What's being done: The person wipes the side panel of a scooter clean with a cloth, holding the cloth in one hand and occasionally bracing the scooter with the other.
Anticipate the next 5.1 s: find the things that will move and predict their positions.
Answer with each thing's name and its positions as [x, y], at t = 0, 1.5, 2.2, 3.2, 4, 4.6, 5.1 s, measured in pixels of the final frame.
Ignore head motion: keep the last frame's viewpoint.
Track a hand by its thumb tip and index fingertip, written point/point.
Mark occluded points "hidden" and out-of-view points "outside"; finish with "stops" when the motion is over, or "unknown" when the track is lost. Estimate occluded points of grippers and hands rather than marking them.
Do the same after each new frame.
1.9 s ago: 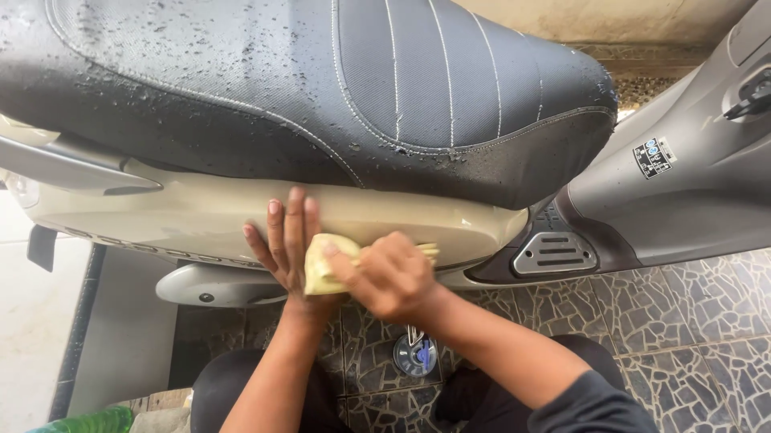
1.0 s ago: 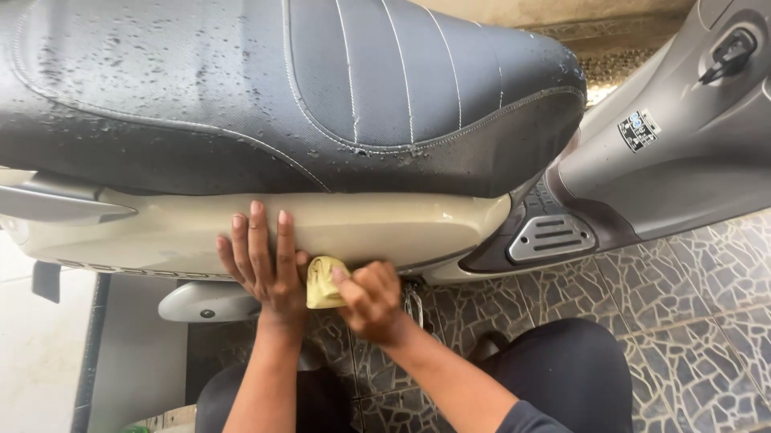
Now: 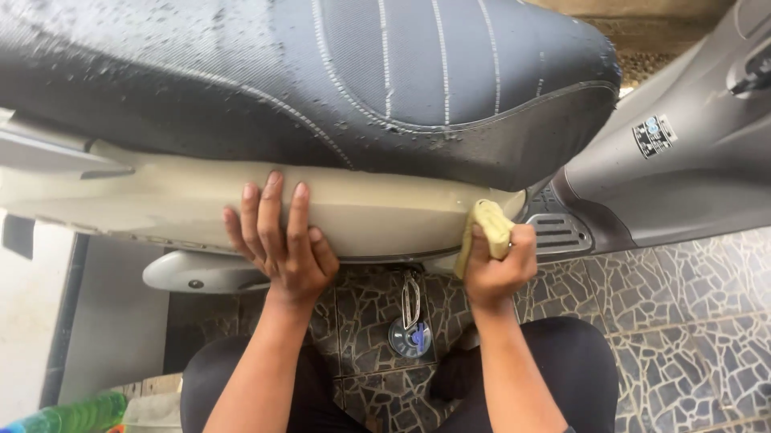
yellow cloth: [489, 229] [335, 206] [484, 236] [373, 216] [261, 236] [158, 249] [152, 251]
left hand: [320, 233]/[305, 184] [312, 229]/[293, 189] [375, 229]/[355, 184] [288, 229]/[279, 183] [187, 233]/[128, 186] [183, 233]/[129, 191] [169, 239]/[117, 194]
right hand: [471, 223]/[500, 226] [337, 206]/[324, 179] [473, 231]/[490, 234] [356, 215]/[378, 200] [259, 247]/[264, 204] [171, 250]/[171, 214] [156, 252]/[158, 216]

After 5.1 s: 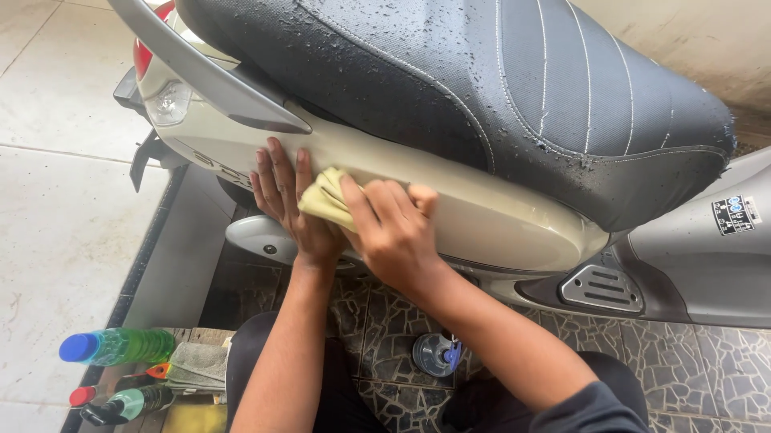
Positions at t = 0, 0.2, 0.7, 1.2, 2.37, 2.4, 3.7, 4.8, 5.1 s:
yellow cloth: [329, 200] [304, 180] [309, 188] [385, 240] [490, 288] [489, 287] [572, 286] [509, 294] [493, 317]
left hand: [334, 194]/[304, 146] [309, 188]/[274, 138] [306, 176]/[272, 140] [317, 191]/[281, 145] [447, 245]/[442, 204] [450, 247]/[444, 205] [509, 267]/[521, 239] [502, 274]/[510, 245] [507, 271]/[518, 244]
right hand: [332, 201]/[343, 172] [309, 183]/[321, 150] [322, 187]/[324, 160] [403, 242]/[404, 224] [504, 293]/[492, 274] [505, 291]/[494, 273] [565, 277]/[584, 272] [513, 292]/[512, 284] [489, 299]/[502, 290]

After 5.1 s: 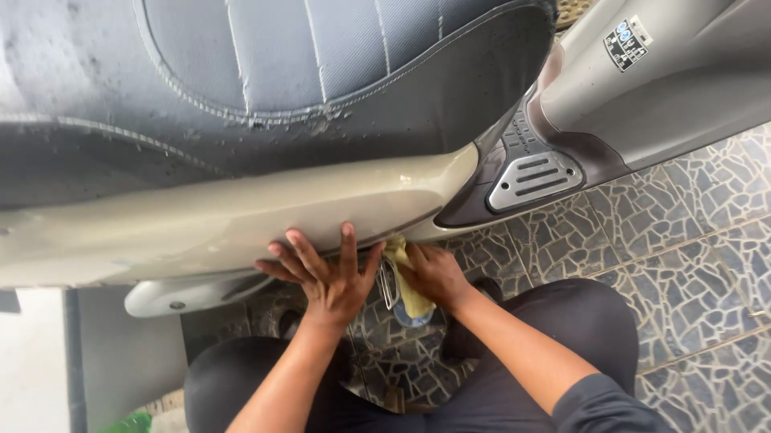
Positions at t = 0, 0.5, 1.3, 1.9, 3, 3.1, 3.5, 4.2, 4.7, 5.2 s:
yellow cloth: [408, 279] [416, 281] [426, 269] [444, 259] [454, 243] [448, 242] [464, 228] [437, 254] [443, 248] [449, 247]
left hand: [381, 240]/[354, 220] [382, 247]/[395, 231] [402, 235]/[421, 219] [400, 233]/[422, 215] [404, 240]/[429, 221] [405, 239]/[430, 221] [405, 240]/[428, 221] [413, 247]/[436, 225] [413, 248]/[436, 223] [415, 260]/[427, 231]
right hand: [398, 263]/[407, 248] [405, 262]/[417, 252] [419, 244]/[429, 241] [440, 231]/[448, 233] [462, 215]/[464, 229] [448, 213]/[452, 228] [454, 210]/[460, 215] [434, 225]/[437, 223] [438, 217]/[436, 228] [450, 217]/[448, 229]

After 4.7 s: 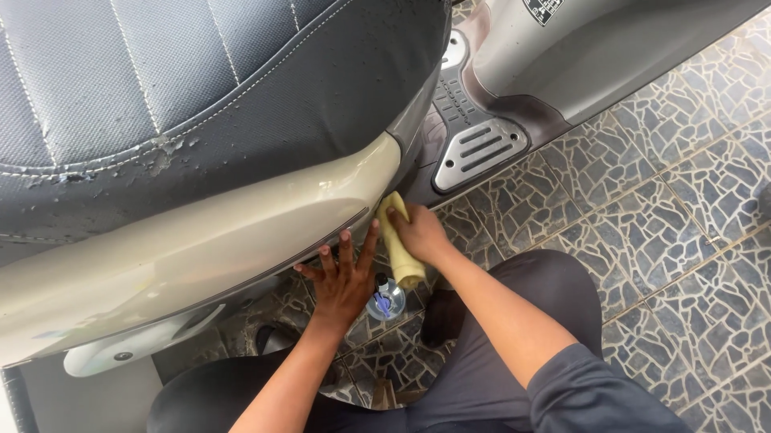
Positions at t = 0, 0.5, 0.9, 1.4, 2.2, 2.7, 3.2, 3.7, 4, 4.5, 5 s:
yellow cloth: [400, 243] [407, 241] [410, 253] [414, 250] [405, 263] [412, 256] [421, 210] [427, 237] [431, 209] [423, 219] [428, 200]
left hand: [364, 252]/[380, 224] [371, 263]/[377, 231] [375, 261]/[383, 231] [374, 259]/[383, 225] [377, 260]/[384, 226] [378, 260]/[386, 227] [379, 262]/[386, 227] [387, 264]/[390, 229] stops
right hand: [388, 213]/[390, 224] [401, 211]/[404, 222] [398, 226]/[403, 233] [402, 225]/[410, 229] [401, 246]/[410, 230] [407, 237]/[413, 230] [424, 216]/[433, 209] [421, 221]/[430, 212] [427, 185]/[436, 187] [420, 193]/[423, 197] [416, 184]/[419, 178]

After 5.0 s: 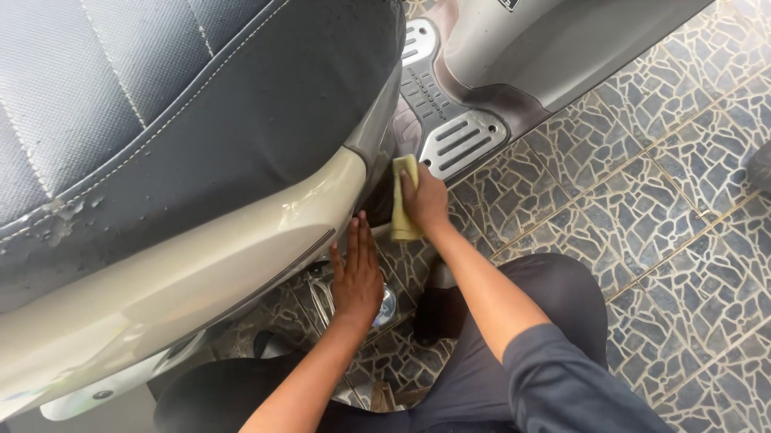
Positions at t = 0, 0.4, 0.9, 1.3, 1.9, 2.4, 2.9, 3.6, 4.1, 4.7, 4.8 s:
yellow cloth: [404, 200] [409, 218] [399, 228] [360, 232] [127, 322] outside outside outside [91, 327] [197, 253] [191, 254]
left hand: [370, 268]/[371, 231] [368, 267]/[367, 229] [368, 274]/[360, 236] [274, 289]/[247, 259] [3, 358]/outside outside outside outside outside outside outside
right hand: [389, 184]/[393, 178] [401, 195]/[409, 188] [382, 206]/[396, 197] [343, 201]/[355, 192] [112, 323]/[124, 298] outside outside outside [91, 330]/[91, 318] [174, 265]/[209, 234] [174, 270]/[193, 232]

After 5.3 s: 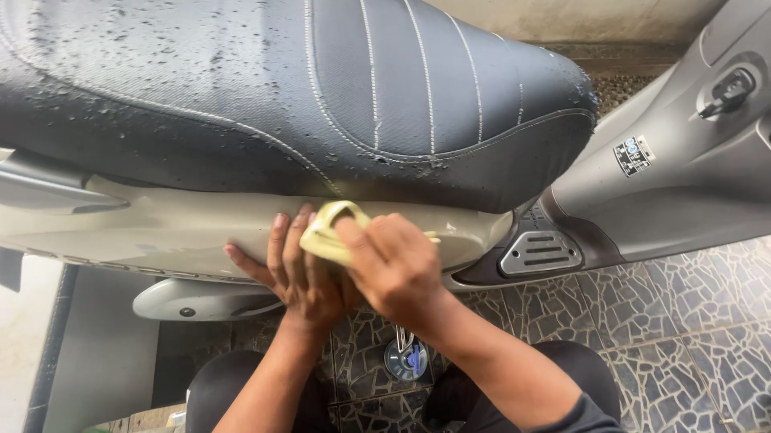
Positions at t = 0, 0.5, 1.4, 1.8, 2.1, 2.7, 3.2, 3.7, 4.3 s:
yellow cloth: [334, 232] [489, 233] [458, 225] [444, 224] [496, 225] [455, 251] [491, 247] [500, 258] [490, 248]
left hand: [346, 261]/[317, 215] [348, 253]/[331, 213] [394, 245]/[410, 213] [403, 241]/[409, 209] [403, 247]/[409, 212] [409, 257]/[409, 219] [418, 260]/[424, 229] [418, 263]/[426, 233] [453, 258]/[466, 229]
right hand: [336, 241]/[338, 223] [482, 235]/[495, 229] [449, 221]/[459, 213] [451, 229]/[455, 215] [490, 228]/[500, 215] [452, 259]/[462, 252] [486, 250]/[496, 241] [500, 266]/[493, 248] [486, 258]/[484, 234]

